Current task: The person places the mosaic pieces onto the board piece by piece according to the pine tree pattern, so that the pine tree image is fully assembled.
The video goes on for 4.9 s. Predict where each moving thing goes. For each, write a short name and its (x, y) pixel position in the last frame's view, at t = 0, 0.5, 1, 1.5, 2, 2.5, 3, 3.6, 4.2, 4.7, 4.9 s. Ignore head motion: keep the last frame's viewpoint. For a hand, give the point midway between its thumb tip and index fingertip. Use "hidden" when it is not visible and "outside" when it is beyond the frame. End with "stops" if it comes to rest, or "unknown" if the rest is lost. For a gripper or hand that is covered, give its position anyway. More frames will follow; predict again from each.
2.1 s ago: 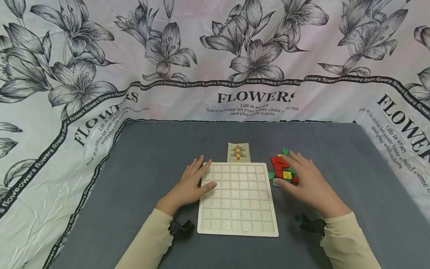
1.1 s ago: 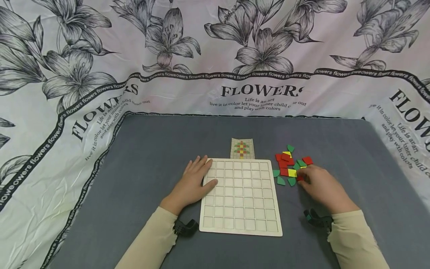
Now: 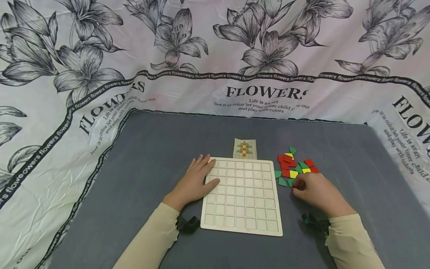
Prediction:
red triangle tile: (294, 188) (281, 177) (256, 169) (242, 166) stops
right hand: (295, 190) (282, 179) (259, 171) (245, 168) (241, 167) (241, 169) (252, 164) (277, 158) (288, 159) (286, 160) (280, 160)

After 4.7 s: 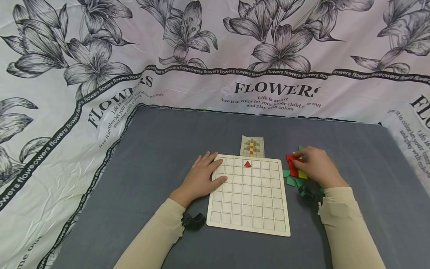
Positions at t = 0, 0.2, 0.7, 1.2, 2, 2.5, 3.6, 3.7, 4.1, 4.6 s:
red square tile: (295, 158) (287, 158) (272, 160) (259, 166) (248, 171) stops
right hand: (295, 160) (288, 160) (272, 164) (261, 169) (249, 174) (248, 175) (267, 168) (272, 166) (284, 167) (285, 173)

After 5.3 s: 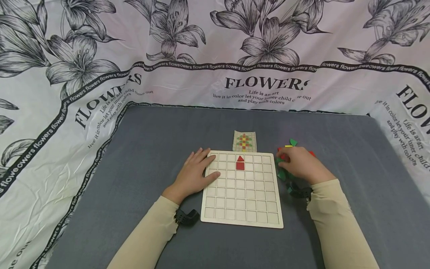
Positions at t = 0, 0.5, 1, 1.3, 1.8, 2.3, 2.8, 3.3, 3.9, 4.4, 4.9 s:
green quarter-circle tile: (279, 160) (272, 156) (261, 159) (255, 162) (252, 162) (250, 164) stops
right hand: (280, 162) (273, 158) (262, 161) (259, 161) (257, 161) (254, 164) (251, 167) (251, 169) (242, 165) (246, 166) (262, 162)

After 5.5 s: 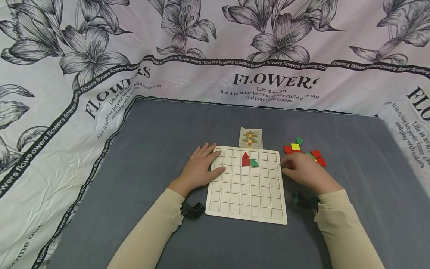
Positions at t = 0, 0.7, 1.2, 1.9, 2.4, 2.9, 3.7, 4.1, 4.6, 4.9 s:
green quarter-circle tile: hidden (286, 173) (282, 164) (264, 159) (251, 157) (240, 159) (236, 162) stops
right hand: (283, 168) (286, 173) (283, 166) (266, 160) (251, 159) (242, 158) (240, 162) (240, 162) (243, 162) (251, 163)

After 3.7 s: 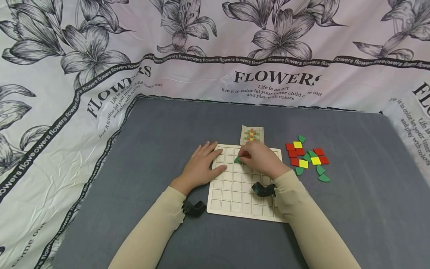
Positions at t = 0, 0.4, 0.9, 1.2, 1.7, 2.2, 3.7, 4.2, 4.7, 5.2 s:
yellow square tile: hidden hidden hidden hidden hidden hidden (305, 166) (302, 165) (285, 165) (263, 165)
right hand: (242, 160) (241, 160) (245, 161) (253, 161) (270, 161) (287, 161) (306, 165) (305, 167) (289, 168) (266, 168)

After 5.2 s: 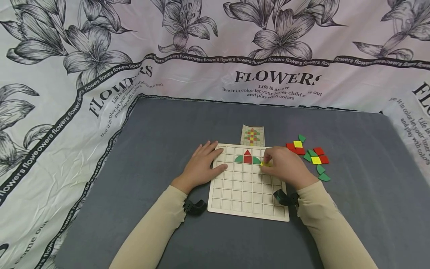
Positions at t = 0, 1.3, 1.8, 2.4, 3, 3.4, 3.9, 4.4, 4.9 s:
yellow square tile: (263, 164) (247, 169) stops
red square tile: (295, 161) (295, 161) (295, 161) (295, 161) (295, 160) (294, 161) (290, 160) (272, 161) (254, 162)
right hand: (267, 167) (248, 170) (259, 165) (278, 160) (292, 160) (292, 162) (289, 162) (273, 164) (256, 165)

